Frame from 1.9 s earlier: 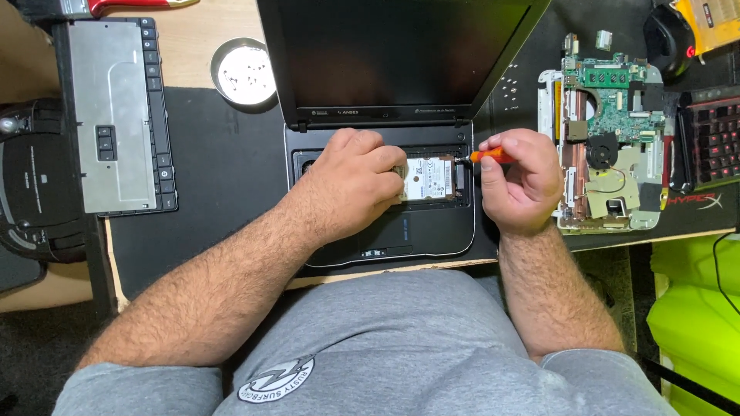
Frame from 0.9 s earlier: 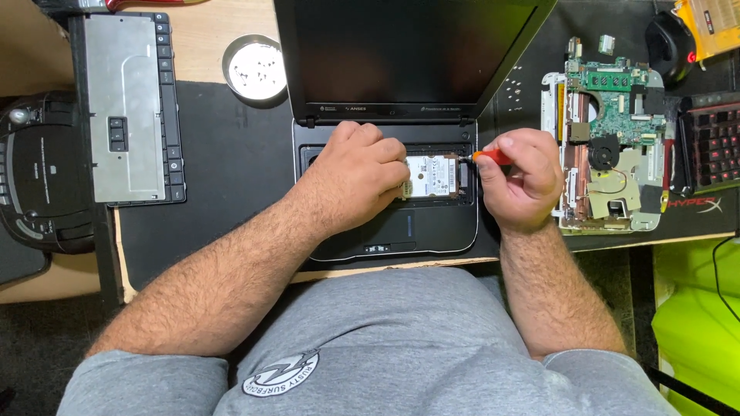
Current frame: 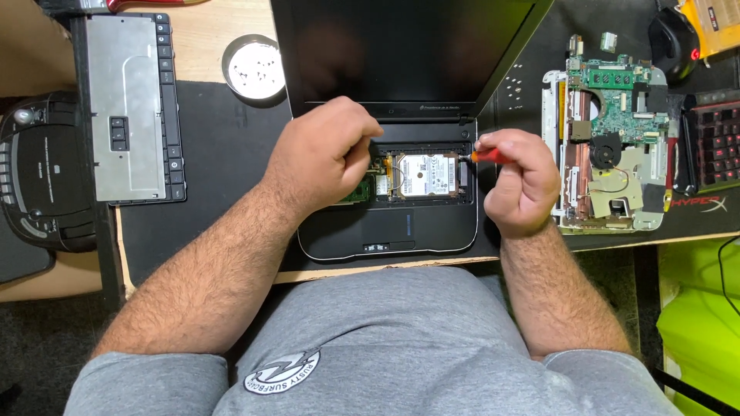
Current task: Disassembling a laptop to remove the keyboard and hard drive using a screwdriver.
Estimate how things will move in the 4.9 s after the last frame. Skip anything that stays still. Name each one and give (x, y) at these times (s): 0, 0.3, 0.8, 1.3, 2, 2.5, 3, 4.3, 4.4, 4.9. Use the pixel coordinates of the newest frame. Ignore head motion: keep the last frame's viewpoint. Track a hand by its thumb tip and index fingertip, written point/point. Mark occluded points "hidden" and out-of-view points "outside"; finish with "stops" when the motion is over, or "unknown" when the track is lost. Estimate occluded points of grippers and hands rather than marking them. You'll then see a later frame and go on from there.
orange-handled screwdriver: (490, 156) (491, 159) (497, 149) (495, 151) (496, 150) (498, 149) (496, 152) (510, 151) stops
left hand: (361, 132)/(377, 136) (374, 145)/(379, 150) (395, 179)/(393, 177) (398, 189)/(397, 178) stops
right hand: (509, 154)/(492, 149) (493, 158)/(501, 148) (508, 150)/(508, 136) (489, 154)/(507, 137) (490, 148)/(509, 131) (490, 149)/(509, 128) (484, 149)/(505, 132) (503, 144)/(531, 128) (503, 144)/(531, 128) (496, 146)/(520, 133)

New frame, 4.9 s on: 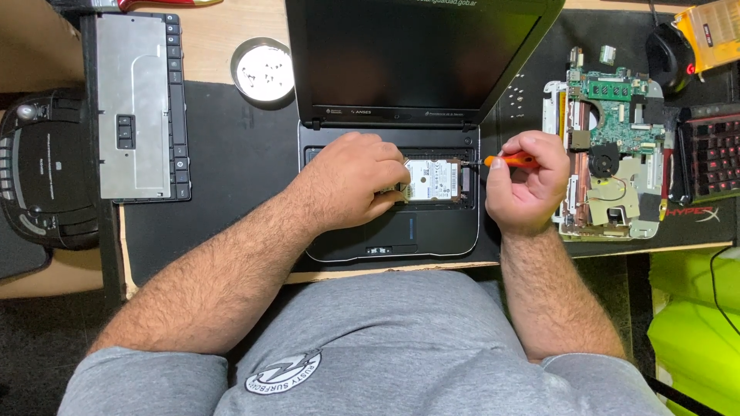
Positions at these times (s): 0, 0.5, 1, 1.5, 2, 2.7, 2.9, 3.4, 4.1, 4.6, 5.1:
orange-handled screwdriver: (509, 161) (487, 172) (479, 173) (485, 169) (506, 169) (510, 166) (512, 168) (500, 201) (498, 199) (496, 197) (492, 194)
left hand: (401, 196)/(402, 181) (421, 191)/(424, 165) (422, 180)/(422, 174) (240, 52)/(246, 44) (258, 72)/(256, 66) (264, 85)/(259, 78) (262, 85)/(258, 80) (341, 113)/(344, 124) (390, 194)/(390, 189) (393, 197)/(392, 189) (397, 201)/(393, 191)
right hand: (499, 152)/(523, 140) (479, 171)/(517, 161) (469, 172)/(505, 164) (478, 168)/(510, 158) (494, 164)/(531, 158) (501, 161)/(535, 155) (503, 161)/(542, 153) (493, 205)/(516, 186) (489, 198)/(513, 179) (492, 214)/(511, 190) (507, 201)/(502, 187)

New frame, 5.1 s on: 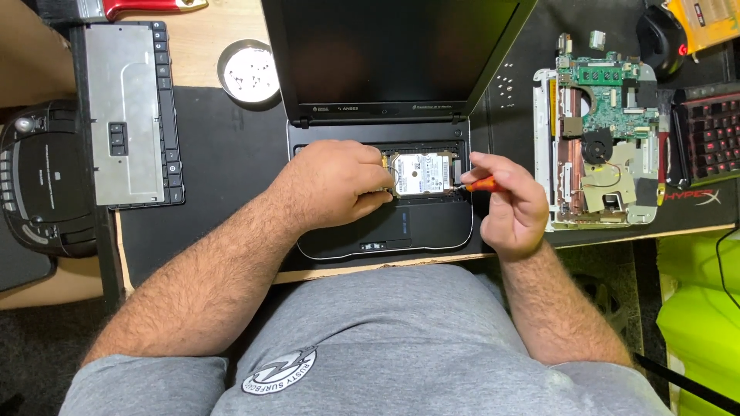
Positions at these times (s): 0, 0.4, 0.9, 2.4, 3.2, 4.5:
left hand: (388, 196)/(383, 186) (388, 198)/(383, 191) (387, 199)/(385, 190) (382, 191)/(357, 198) (384, 197)/(358, 197) (407, 199)/(420, 181)
right hand: (497, 191)/(491, 177) (484, 183)/(481, 165) (481, 188)/(494, 172) (475, 184)/(484, 170) (479, 184)/(506, 166) (477, 184)/(542, 155)

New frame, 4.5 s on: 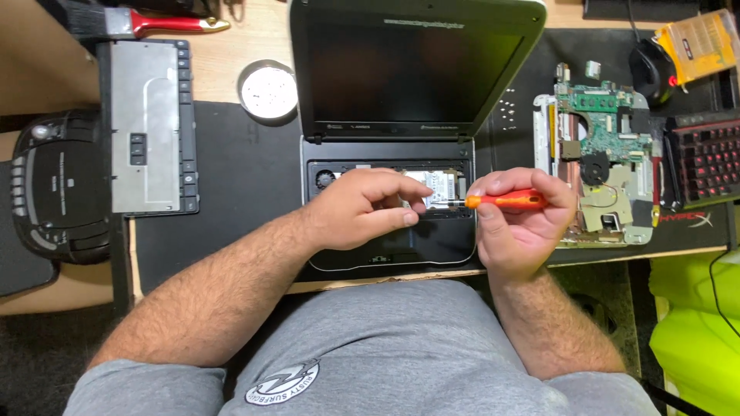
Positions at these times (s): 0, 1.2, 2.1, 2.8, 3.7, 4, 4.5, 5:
orange-handled screwdriver: (497, 201) (438, 179) (409, 163) stops
left hand: (415, 214)/(428, 197) (256, 95)/(250, 82) (370, 174)/(365, 174) (373, 181)/(370, 170) (404, 172)/(423, 145) (404, 163)/(409, 152) (399, 169)/(399, 163) (403, 169)/(399, 160)
right hand: (482, 202)/(544, 176) (438, 191)/(443, 161) (400, 167)/(408, 149) (404, 156)/(397, 143) (401, 168)/(406, 153) (398, 177)/(402, 145) (399, 160)/(399, 144) (395, 167)/(399, 157)

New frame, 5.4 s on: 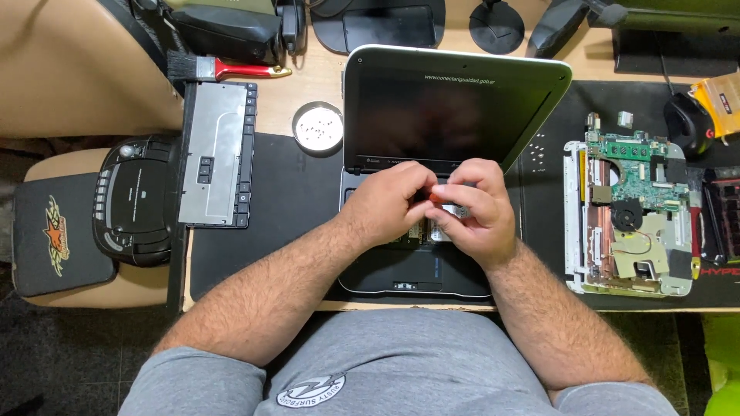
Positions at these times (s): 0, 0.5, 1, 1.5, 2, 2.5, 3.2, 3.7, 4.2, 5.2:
left hand: (432, 204)/(430, 195) (434, 204)/(432, 197) (430, 203)/(436, 193) (431, 204)/(436, 194) (432, 201)/(436, 194) (436, 207)/(431, 196) (436, 204)/(427, 200) (396, 199)/(399, 191) (401, 208)/(398, 201) (401, 210)/(400, 200)
right hand: (426, 208)/(436, 188) (431, 205)/(434, 187) (437, 203)/(434, 185) (433, 208)/(433, 189) (439, 203)/(435, 186) (432, 201)/(434, 184) (436, 196)/(435, 181) (439, 194)/(443, 168) (442, 197)/(438, 180) (444, 202)/(435, 188)

